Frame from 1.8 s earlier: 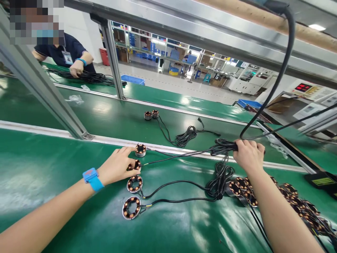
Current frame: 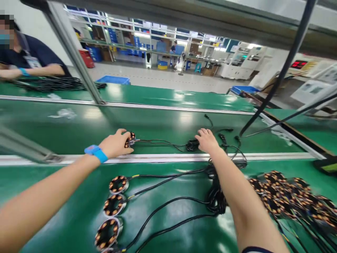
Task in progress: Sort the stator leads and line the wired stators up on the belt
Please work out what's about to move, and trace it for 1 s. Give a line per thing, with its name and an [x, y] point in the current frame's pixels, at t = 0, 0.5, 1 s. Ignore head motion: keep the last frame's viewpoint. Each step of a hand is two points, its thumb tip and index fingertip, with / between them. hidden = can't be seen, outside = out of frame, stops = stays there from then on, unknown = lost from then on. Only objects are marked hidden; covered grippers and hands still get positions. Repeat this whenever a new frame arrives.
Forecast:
pair of copper-wound stators with black cables: [130, 140] [115, 178] [109, 188]
left hand: [133, 148]/[131, 136] [128, 182]/[122, 174] unknown
right hand: [199, 143]/[196, 139] [209, 168]/[211, 163] [213, 171]/[208, 154]

